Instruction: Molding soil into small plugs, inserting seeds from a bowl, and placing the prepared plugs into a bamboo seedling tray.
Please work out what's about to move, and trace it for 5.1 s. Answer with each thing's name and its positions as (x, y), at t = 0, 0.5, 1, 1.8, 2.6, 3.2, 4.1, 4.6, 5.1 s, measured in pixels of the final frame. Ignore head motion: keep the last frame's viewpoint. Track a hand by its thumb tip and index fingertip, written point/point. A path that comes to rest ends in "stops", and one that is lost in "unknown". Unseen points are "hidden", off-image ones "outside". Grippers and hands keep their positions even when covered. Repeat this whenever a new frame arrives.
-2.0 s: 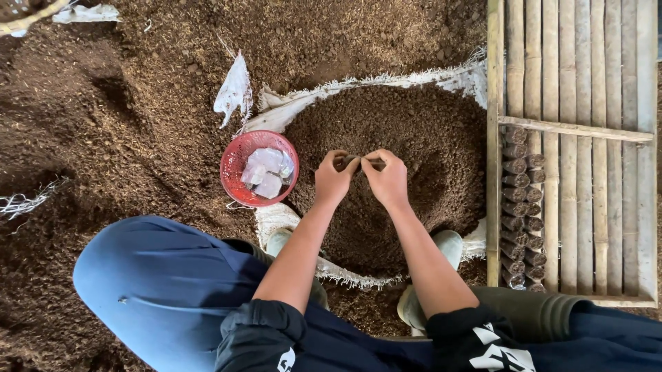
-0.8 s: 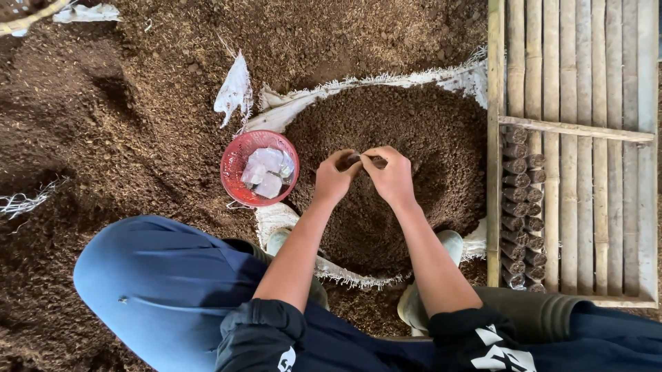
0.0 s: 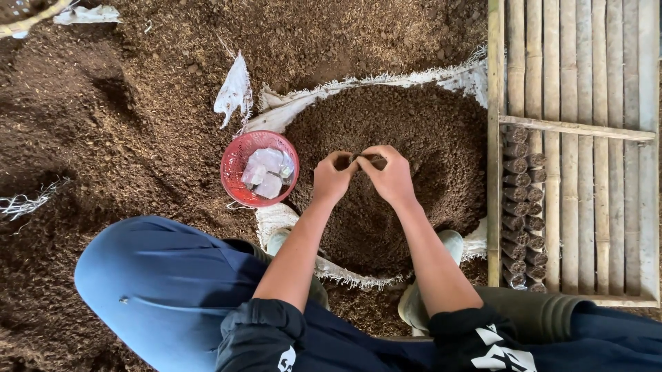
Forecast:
left hand: (359, 159)/(351, 158) (357, 158)/(354, 157) (352, 156)/(352, 158) (366, 172)/(365, 151) (356, 171)/(351, 150) (366, 177)/(360, 155) (374, 178)/(371, 154) (371, 176)/(366, 153) (372, 165)/(364, 150)
right hand: (363, 157)/(364, 151) (363, 156)/(364, 151) (360, 158)/(363, 151) (362, 154)/(364, 153) (376, 185)/(382, 174) (416, 151)/(401, 170) (412, 121)/(403, 141) (391, 123)/(380, 128) (359, 155)/(364, 150)

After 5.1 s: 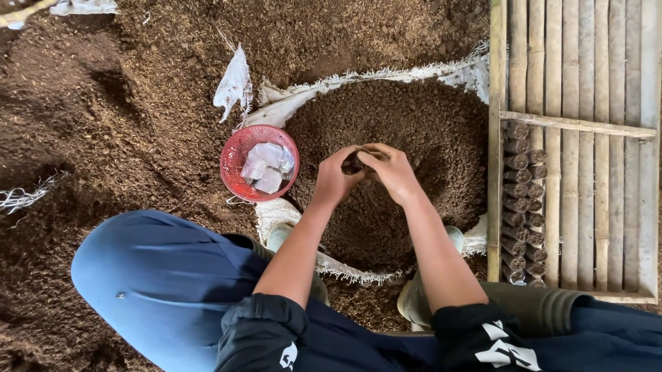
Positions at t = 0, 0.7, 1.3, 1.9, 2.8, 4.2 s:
left hand: (371, 163)/(364, 147) (368, 160)/(360, 147) (364, 159)/(355, 144) (362, 159)/(354, 145) (355, 155)/(357, 157) (354, 151)/(356, 149)

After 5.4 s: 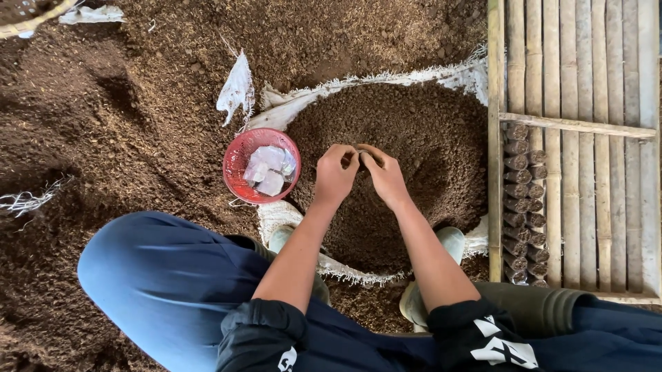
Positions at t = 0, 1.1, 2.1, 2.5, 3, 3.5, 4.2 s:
small soil-filled plastic seedling tube: (359, 159) (375, 158) (525, 141) (523, 141) (524, 140) (524, 148) (524, 148)
left hand: (353, 154)/(355, 155) (358, 157)/(358, 151) (389, 158)/(395, 159) (388, 160)/(395, 160) (389, 161)/(395, 162) (389, 163)/(376, 174) (371, 154)/(368, 135)
right hand: (366, 153)/(360, 146) (372, 168)/(375, 147) (517, 145)/(535, 135) (520, 148)/(528, 130) (518, 149)/(531, 129) (553, 156)/(558, 146) (459, 178)/(467, 182)

